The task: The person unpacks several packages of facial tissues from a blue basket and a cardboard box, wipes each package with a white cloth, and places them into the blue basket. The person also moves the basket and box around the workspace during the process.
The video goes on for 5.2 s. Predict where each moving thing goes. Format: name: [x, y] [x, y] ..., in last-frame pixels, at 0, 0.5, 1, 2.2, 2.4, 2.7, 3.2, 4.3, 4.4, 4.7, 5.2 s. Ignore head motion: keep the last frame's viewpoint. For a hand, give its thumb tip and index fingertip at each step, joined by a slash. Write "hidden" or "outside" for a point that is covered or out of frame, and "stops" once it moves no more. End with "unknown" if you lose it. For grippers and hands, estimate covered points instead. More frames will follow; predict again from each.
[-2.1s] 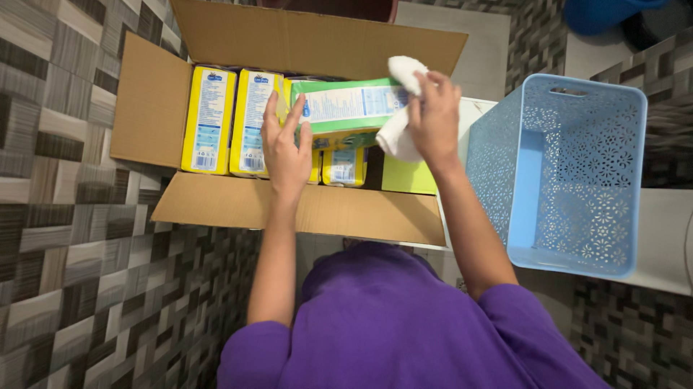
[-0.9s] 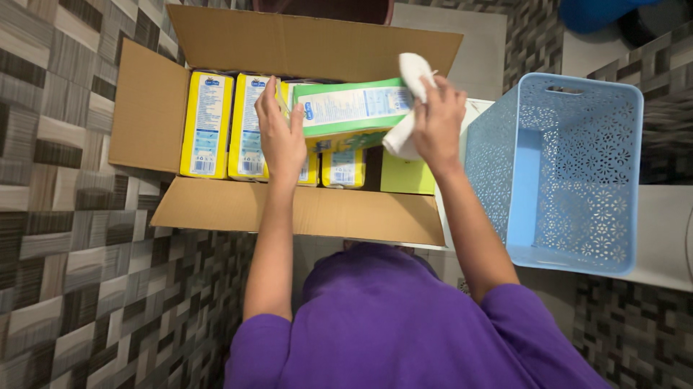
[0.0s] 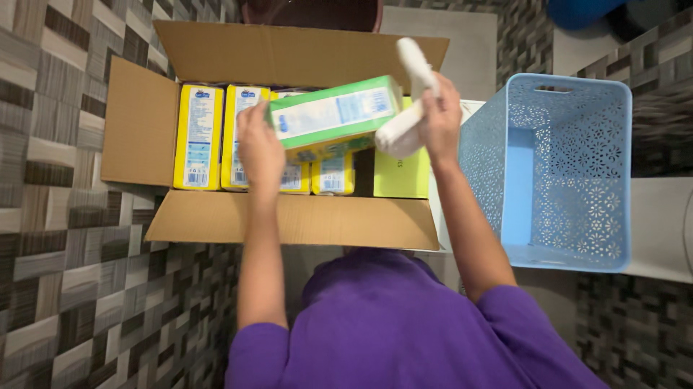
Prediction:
green and yellow tissue pack: [334, 119] [319, 118] [320, 118] [317, 116] [315, 115] [316, 114] [317, 116] [311, 126] [306, 136] [295, 111] [323, 109]
white cloth: [409, 103] [379, 125] [366, 171] [366, 164] [373, 137] [375, 130] [366, 165] [379, 131] [373, 140] [343, 134] [367, 172]
left hand: [263, 125]/[265, 102] [355, 139]/[335, 84] [360, 147]/[338, 82] [359, 146]/[334, 81] [356, 144]/[333, 81] [355, 145]/[333, 81] [334, 152]/[337, 77] [288, 152]/[278, 146] [299, 146]/[285, 143] [302, 149]/[292, 125] [317, 166]/[282, 110]
right hand: [427, 93]/[430, 74] [394, 114]/[386, 101] [378, 138]/[368, 131] [381, 126]/[371, 116] [388, 112]/[376, 104] [390, 109]/[378, 100] [380, 130]/[371, 119] [355, 107]/[349, 111] [349, 118]/[339, 120] [348, 134]/[331, 118] [377, 132]/[361, 134]

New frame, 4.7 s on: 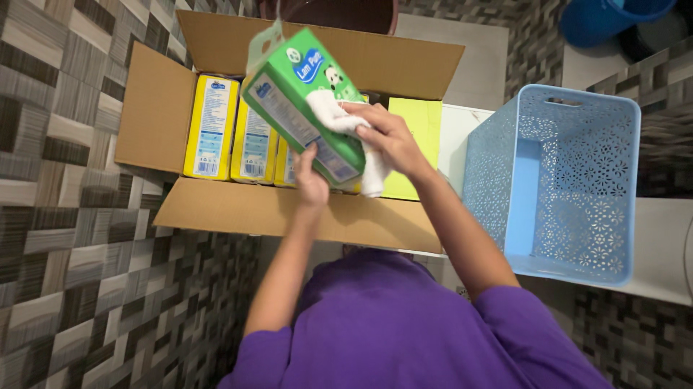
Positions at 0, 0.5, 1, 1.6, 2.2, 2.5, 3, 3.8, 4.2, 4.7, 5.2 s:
green and yellow tissue pack: [307, 108] [336, 107] [343, 107] [344, 115] [347, 114] [344, 113] [341, 118] [347, 115] [352, 118] [363, 108] [360, 109]
white cloth: [355, 132] [375, 172] [390, 166] [341, 123] [335, 117] [334, 123] [343, 104] [386, 106] [389, 112] [406, 108] [412, 120]
left hand: [312, 145]/[303, 121] [327, 162]/[297, 105] [329, 116]/[322, 108] [310, 131]/[312, 120] [311, 127]/[312, 121] [308, 126]/[314, 119] [304, 123]/[310, 128] [311, 104]/[308, 105] [353, 83]/[354, 72] [353, 57]/[367, 50] [353, 75]/[362, 74]
right hand: [359, 132]/[344, 115] [387, 133]/[371, 134] [409, 127]/[387, 121] [348, 148]/[329, 129] [334, 144]/[319, 117] [345, 148]/[324, 119] [348, 131]/[332, 101] [386, 82]/[379, 69] [395, 86]/[384, 77] [421, 84]/[408, 75] [424, 109]/[421, 89]

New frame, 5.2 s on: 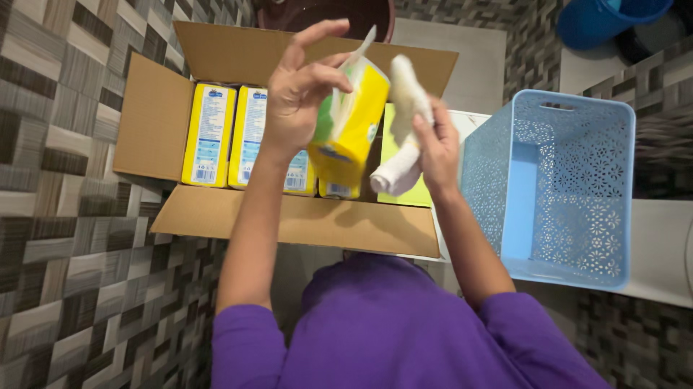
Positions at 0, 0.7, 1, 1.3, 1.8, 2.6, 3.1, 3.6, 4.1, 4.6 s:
green and yellow tissue pack: [350, 119] [336, 127] [345, 129] [335, 142] [342, 130] [339, 129] [332, 132] [321, 126] [356, 134] [483, 174]
white cloth: [404, 128] [366, 107] [318, 144] [353, 107] [317, 148] [314, 144] [376, 115] [406, 178] [409, 187] [417, 207]
left hand: [342, 86]/[350, 85] [304, 130]/[315, 123] [306, 147]/[316, 140] [305, 145]/[319, 144] [297, 146]/[310, 136] [292, 143]/[307, 137] [286, 132]/[305, 127] [276, 112]/[295, 95] [306, 97]/[340, 82] [419, 101]/[468, 83]
right hand: [416, 117]/[413, 97] [369, 141]/[357, 109] [327, 173]/[308, 142] [355, 120]/[341, 90] [327, 175]/[305, 147] [322, 172]/[302, 143] [381, 101]/[377, 82] [401, 176]/[413, 152] [408, 187]/[415, 165] [420, 201]/[415, 161]

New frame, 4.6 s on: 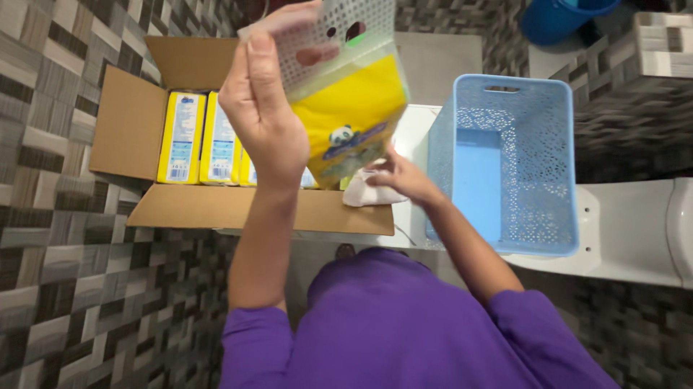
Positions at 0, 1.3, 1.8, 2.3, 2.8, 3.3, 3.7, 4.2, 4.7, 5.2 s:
green and yellow tissue pack: [338, 108] [570, 131] [539, 155] [506, 150] [523, 167] [561, 128] [561, 132] [555, 126] [562, 94] [619, 110]
white cloth: [370, 187] [393, 167] stops
left hand: [255, 41]/[308, 31] [532, 111]/[541, 59] [447, 110]/[462, 116] [417, 116]/[440, 107] [430, 142]/[446, 139] [478, 101]/[482, 81] [497, 77]/[499, 75] [491, 121]/[478, 95] [529, 99]/[509, 58] [572, 161]/[581, 56]
right hand: [372, 180]/[365, 144] [552, 199]/[592, 158] [588, 181]/[660, 170] [605, 175]/[575, 151] [616, 205]/[614, 171] [645, 170]/[611, 125] [576, 192]/[642, 132] [593, 145]/[615, 97] [565, 155]/[608, 92] [541, 171]/[548, 141]

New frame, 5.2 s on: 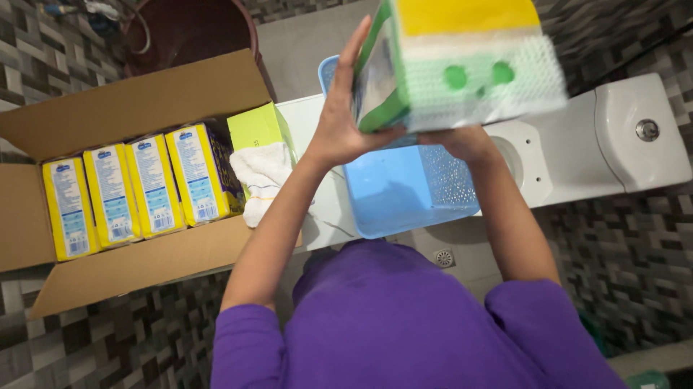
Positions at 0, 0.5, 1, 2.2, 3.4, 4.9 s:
green and yellow tissue pack: [449, 65] [417, 83] [402, 84] [414, 179] [423, 157] [380, 179]
left hand: [406, 136]/[360, 30] [415, 126]/[408, 28] [367, 99]/[359, 1] [355, 139]/[408, 161] [372, 191]/[353, 125] [313, 167]/[374, 148]
right hand: [420, 140]/[418, 107] [445, 114]/[419, 81] [453, 127]/[438, 81] [469, 162]/[456, 121] [462, 196]/[472, 121] [447, 186]/[459, 94]

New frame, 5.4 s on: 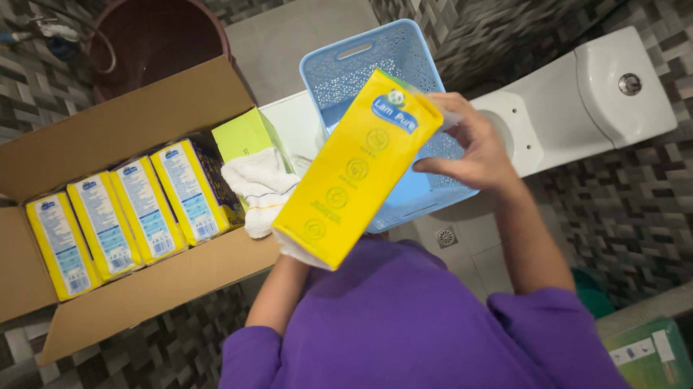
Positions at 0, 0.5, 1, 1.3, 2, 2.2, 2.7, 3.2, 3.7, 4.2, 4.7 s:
green and yellow tissue pack: [360, 168] [392, 125] [398, 74] [391, 63] [392, 67] [389, 70] [373, 78] [363, 111] [356, 112] [354, 114] [349, 114]
blue perforated plastic basket: [390, 125] [390, 125] [390, 125] [390, 125] [396, 120] [395, 116] [391, 119] [376, 133] stops
left hand: [307, 167]/[357, 156] [278, 140]/[341, 94] [342, 79]/[323, 56] [331, 80]/[311, 72] [333, 87]/[331, 80] [339, 85]/[334, 85] [330, 96]/[329, 96] [313, 118]/[311, 104] [307, 126]/[299, 93] [307, 124]/[296, 90] [351, 125]/[341, 96]
right hand: [416, 170]/[418, 108] [443, 147]/[464, 67] [451, 102]/[469, 32] [441, 90]/[452, 24] [432, 96]/[454, 26] [428, 95]/[452, 28] [409, 93]/[430, 32] [366, 137]/[329, 88] [348, 135]/[320, 96] [364, 136]/[326, 94] [377, 128]/[350, 78]

